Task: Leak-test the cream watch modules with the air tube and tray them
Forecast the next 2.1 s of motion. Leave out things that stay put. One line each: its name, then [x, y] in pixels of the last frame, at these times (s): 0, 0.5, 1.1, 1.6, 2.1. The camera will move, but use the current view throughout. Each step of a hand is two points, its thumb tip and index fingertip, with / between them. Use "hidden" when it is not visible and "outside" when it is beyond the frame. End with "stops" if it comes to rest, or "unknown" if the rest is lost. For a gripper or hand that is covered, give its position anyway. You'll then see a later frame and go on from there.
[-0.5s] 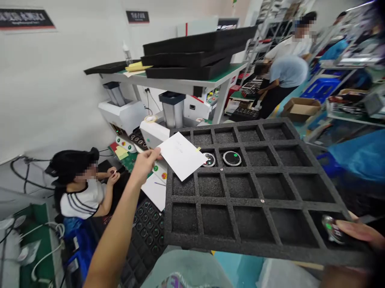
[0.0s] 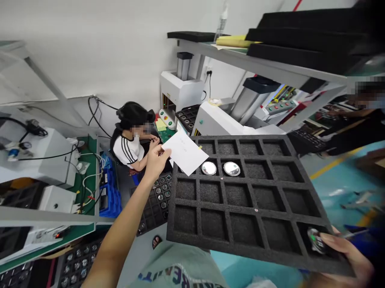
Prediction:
black foam compartment tray: [244, 197] [205, 185] [159, 201] [179, 220] [213, 241]
white paper note: [185, 152] [150, 163] [117, 204] [149, 216] [155, 227]
left hand: [172, 150]/[170, 154] [139, 168]/[138, 167] [111, 207]/[110, 203] [142, 215]/[141, 221] [150, 227]/[148, 234]
right hand: [314, 230]/[312, 211] [267, 214]/[255, 193] [201, 212]/[194, 200] [199, 215]/[203, 223] [229, 244]/[234, 252]

